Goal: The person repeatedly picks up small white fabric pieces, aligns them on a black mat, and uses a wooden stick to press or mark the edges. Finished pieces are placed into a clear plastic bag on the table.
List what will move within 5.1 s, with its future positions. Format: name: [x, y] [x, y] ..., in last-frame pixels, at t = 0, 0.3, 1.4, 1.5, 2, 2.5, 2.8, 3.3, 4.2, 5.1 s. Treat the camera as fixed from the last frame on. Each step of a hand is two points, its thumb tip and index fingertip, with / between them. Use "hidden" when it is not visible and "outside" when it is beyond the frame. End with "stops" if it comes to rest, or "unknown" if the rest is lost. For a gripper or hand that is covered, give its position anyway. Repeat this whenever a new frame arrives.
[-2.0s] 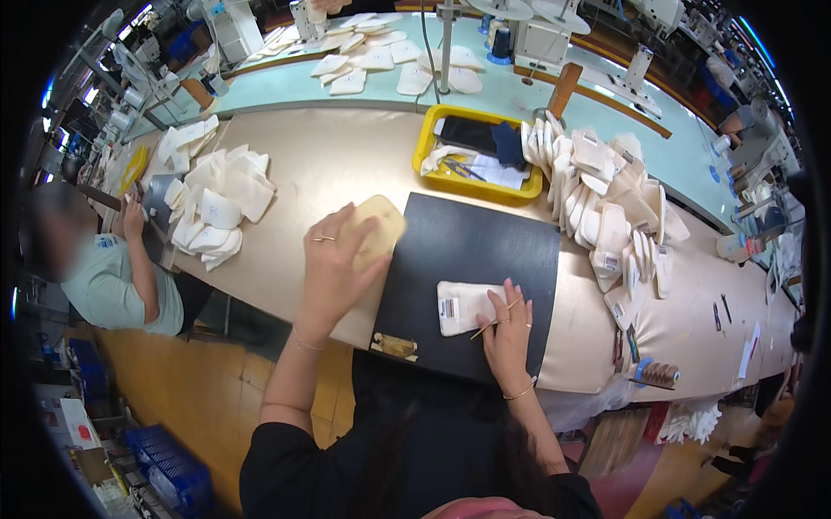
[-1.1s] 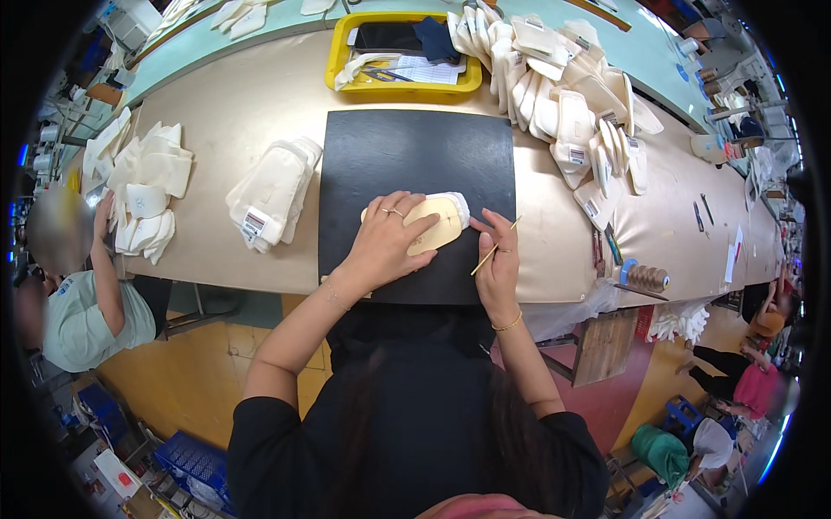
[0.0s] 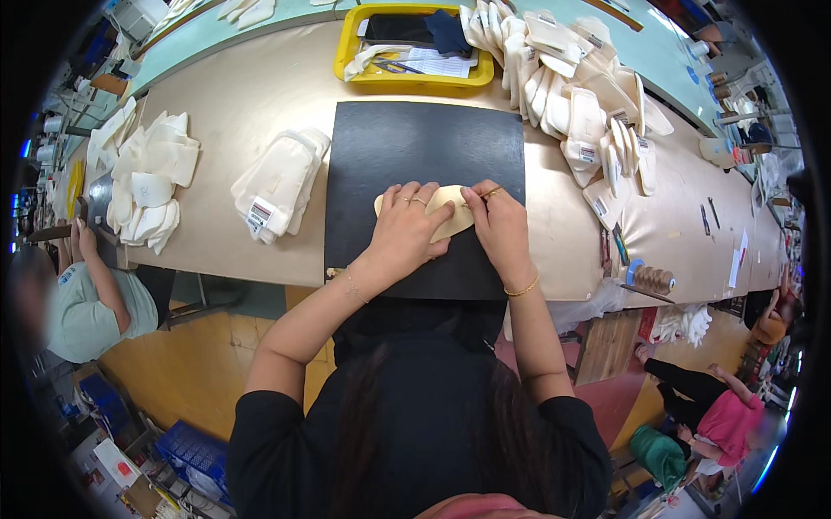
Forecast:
pale yellow marking template: [425, 213] [425, 212] [391, 132] stops
thin wooden marking stick: [483, 196] [479, 198] [548, 218] [550, 224] [508, 215] [496, 231] [489, 231] [519, 251] [579, 341] [492, 378]
white fabric piece with label: hidden hidden [432, 221] [434, 220] [304, 179] [303, 187] hidden hidden hidden hidden
stack of white fabric pieces: [279, 183] [279, 183] [279, 183] [279, 183] [279, 183] [279, 183] [305, 217] [309, 244] [539, 330] [562, 349]
clear plastic bag: [578, 314] [578, 314] [578, 314] [578, 314] [578, 314] [578, 314] [578, 314] [578, 314] [568, 309] [548, 299]
left hand: [441, 240]/[449, 208] [440, 239]/[449, 209] [426, 172]/[416, 134] [440, 214]/[431, 172] [306, 189]/[281, 142] [306, 205]/[291, 164] [326, 243]/[300, 176] [323, 269]/[311, 195] [499, 337]/[513, 275] [573, 346]/[570, 333]
right hand: [466, 190]/[471, 194] [461, 200]/[468, 199] [519, 198]/[524, 211] [521, 204]/[524, 218] [489, 199]/[482, 202] [471, 214]/[467, 217] [464, 217]/[460, 218] [495, 229]/[487, 229] [575, 331]/[584, 326] [490, 378]/[491, 375]

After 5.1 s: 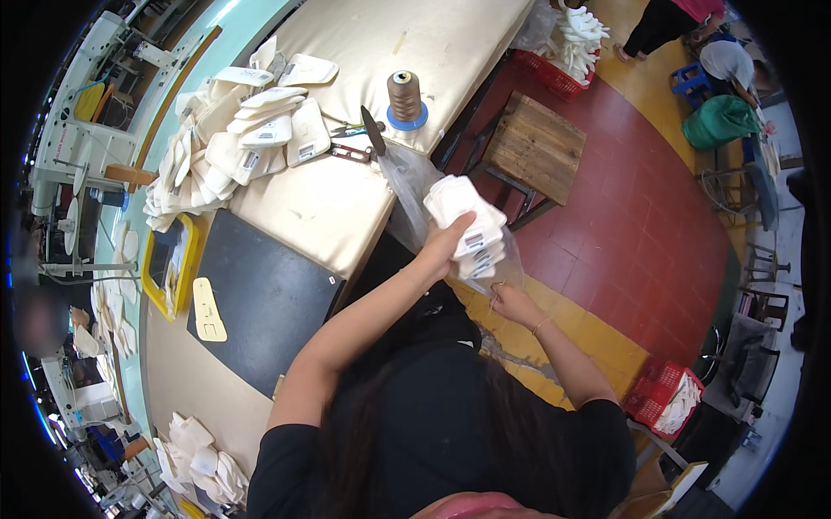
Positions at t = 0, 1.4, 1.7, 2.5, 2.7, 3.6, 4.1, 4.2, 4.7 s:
pale yellow marking template: [208, 311] [208, 311] [208, 311] [208, 314] [219, 303] [227, 321] [229, 347] [240, 351] [219, 373]
thin wooden marking stick: [496, 298] [508, 273] [346, 138] hidden hidden [264, 266] [228, 277] [230, 275] [241, 296]
stack of white fabric pieces: [466, 228] [434, 239] hidden hidden hidden hidden hidden hidden hidden
clear plastic bag: [435, 208] [458, 220] [400, 227] stops
white fabric piece with label: hidden hidden hidden [278, 90] [248, 134] [231, 279] [228, 302] [232, 304] [228, 333]
left hand: [473, 212]/[469, 203] [435, 288]/[437, 254] [300, 299]/[297, 279] [235, 312]/[217, 306] [235, 300]/[213, 298] [219, 326]/[219, 310] [219, 352]/[218, 338] [230, 355]/[228, 342] [211, 380]/[207, 364]
right hand: [492, 301]/[494, 297] [499, 280]/[510, 272] [314, 190]/[298, 156] [287, 80]/[268, 60] [260, 124]/[256, 96] [256, 285]/[247, 259] [228, 295]/[207, 267] [232, 298]/[213, 268] [234, 317]/[217, 288]

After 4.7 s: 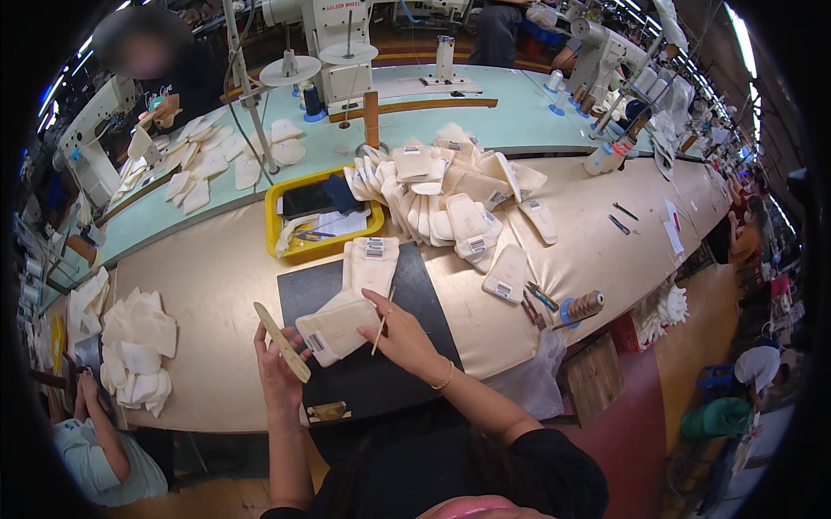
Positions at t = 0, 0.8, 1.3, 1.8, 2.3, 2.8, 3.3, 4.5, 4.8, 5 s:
pale yellow marking template: [282, 343] [372, 376] [373, 371] [375, 370] [375, 370] [375, 370] [375, 370] [361, 377] stops
thin wooden marking stick: [383, 320] [443, 360] [444, 365] [456, 363] [422, 346] [417, 356] [414, 350] [445, 351] [438, 357] [434, 359]
white fabric piece with label: [338, 331] [385, 370] [382, 368] [382, 368] hidden hidden hidden [261, 359] stops
white fabric piece with label: hidden [333, 326] [333, 326] [333, 326] [333, 326] [333, 326] [333, 326] [370, 374] stops
left hand: [273, 342]/[267, 319] [377, 401]/[378, 368] [389, 392]/[387, 362] [391, 390]/[390, 362] [394, 391]/[391, 362] [394, 392]/[392, 362] [396, 391]/[393, 362] [383, 398]/[380, 367] [378, 396]/[376, 366] [377, 395]/[376, 366]
right hand: [360, 328]/[366, 292] [425, 352]/[424, 335] [429, 356]/[423, 345] [439, 346]/[430, 340] [405, 349]/[410, 348] [405, 360]/[408, 356] [398, 351]/[407, 351] [423, 333]/[420, 322] [421, 350]/[415, 342] [418, 352]/[411, 345]

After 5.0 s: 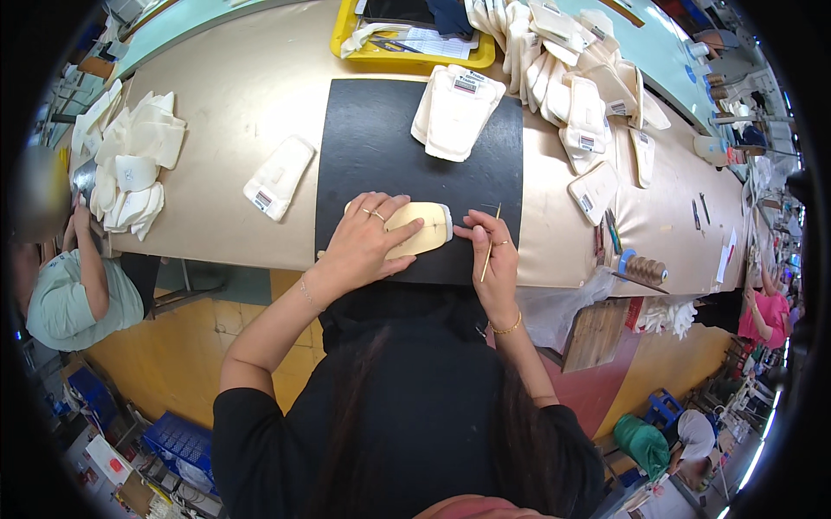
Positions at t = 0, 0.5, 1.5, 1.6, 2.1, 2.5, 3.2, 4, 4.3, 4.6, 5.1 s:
pale yellow marking template: [397, 227] [399, 228] [401, 225] [400, 225] [286, 177] [399, 305] [409, 209] [409, 207] [411, 207] [411, 208] [407, 215]
thin wooden marking stick: [491, 243] [484, 230] [451, 220] [452, 214] [455, 171] [512, 248] [498, 224] [474, 200] [469, 198] [456, 194] [492, 164]
white fabric piece with label: [409, 226] [409, 226] hidden hidden [283, 176] [276, 177] stops
white fabric piece with label: [461, 113] [461, 113] [461, 113] [461, 113] [462, 112] [435, 188] [421, 207] [420, 207] [419, 208] stops
left hand: [405, 257]/[419, 223] [406, 258]/[420, 222] [408, 256]/[419, 223] [409, 256]/[420, 224] [307, 196]/[297, 162] [378, 342]/[407, 295] [418, 237]/[430, 205] [419, 238]/[431, 205] [419, 238]/[431, 205] [421, 236]/[432, 204] [413, 242]/[424, 206]
right hand: [477, 227]/[470, 214] [464, 216]/[462, 218] [433, 221]/[444, 221] [436, 215]/[444, 215] [458, 156]/[453, 132] [497, 206]/[490, 212] [484, 220]/[476, 218] [461, 193]/[462, 196] [452, 197]/[459, 198] [442, 195]/[453, 198] [474, 154]/[482, 168]

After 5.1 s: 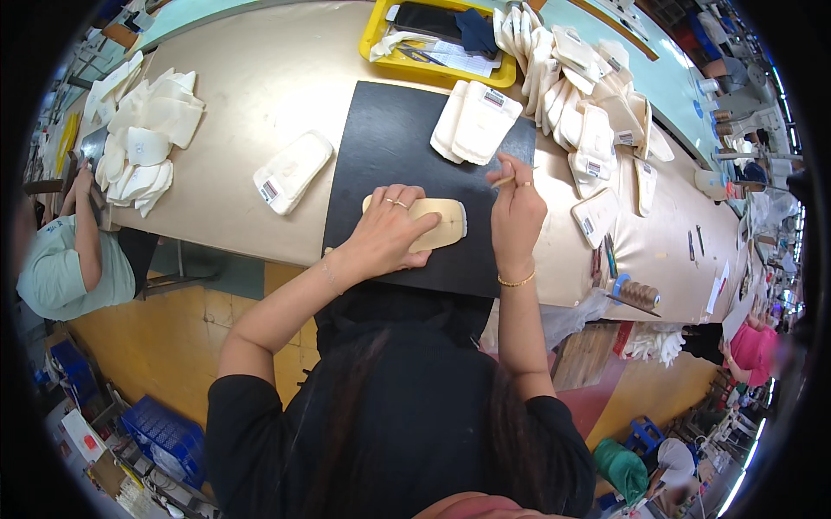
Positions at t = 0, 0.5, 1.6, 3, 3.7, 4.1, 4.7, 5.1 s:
pale yellow marking template: [415, 222] [279, 156] [426, 229] [414, 220] [416, 220] [416, 221] [352, 178] [392, 206]
thin wooden marking stick: [504, 180] [536, 165] [501, 237] [475, 208] [471, 208] [464, 215] [467, 170] [484, 225]
white fabric piece with label: [425, 222] [287, 169] [286, 170] [286, 170] [286, 170] [286, 170] [286, 170] hidden
white fabric piece with label: [484, 123] [480, 118] [435, 222] hidden hidden hidden [356, 173] [284, 176]
white fabric piece with label: [449, 122] [449, 122] [449, 122] [449, 122] [449, 122] [449, 122] [461, 123] [446, 182]
left hand: [419, 248]/[433, 215] [289, 175]/[272, 142] [433, 255]/[433, 218] [429, 250]/[434, 213] [430, 250]/[434, 213] [430, 250]/[434, 213] [367, 202]/[351, 158] [396, 232]/[400, 186]
right hand: [487, 169]/[494, 183] [505, 151]/[517, 160] [482, 227]/[481, 228] [453, 206]/[458, 210] [454, 212]/[459, 210] [450, 213]/[461, 216] [454, 166]/[461, 136] [485, 213]/[480, 216]

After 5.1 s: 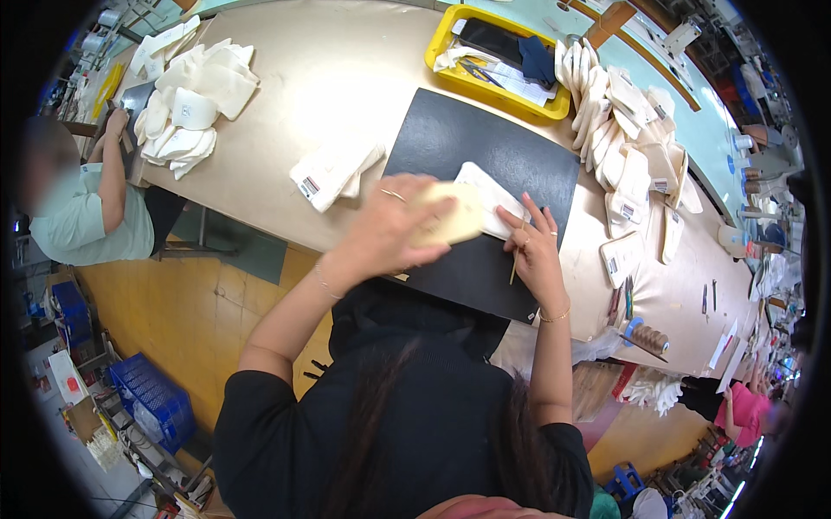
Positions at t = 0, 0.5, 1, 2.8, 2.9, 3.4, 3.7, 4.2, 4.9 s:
pale yellow marking template: [435, 215] [464, 216] [471, 230] [454, 234] [437, 215] [323, 144] [439, 192] [459, 241] [463, 241]
thin wooden marking stick: [517, 249] [538, 255] [529, 260] [602, 243] [641, 243] [650, 264] [559, 245] [539, 283] [543, 262]
white fabric piece with label: [491, 201] [484, 222] [481, 231] [464, 235] [444, 213] [340, 160] [327, 163] stops
white fabric piece with label: [622, 257] [622, 257] [622, 257] [622, 257] [622, 257] [620, 267] [513, 247] [475, 242] [474, 242]
left hand: [433, 241]/[447, 198] [465, 244]/[484, 211] [468, 256]/[492, 225] [460, 262]/[474, 232] [432, 241]/[439, 202] [342, 165]/[327, 129] [439, 224]/[446, 178] [467, 272]/[480, 239] [469, 272]/[484, 241]
right hand: [520, 238]/[514, 240] [528, 250]/[532, 243] [525, 252]/[524, 248] [581, 225]/[572, 220] [638, 233]/[641, 226] [637, 253]/[652, 250] [547, 234]/[556, 228] [541, 256]/[530, 249] [530, 246]/[519, 244]

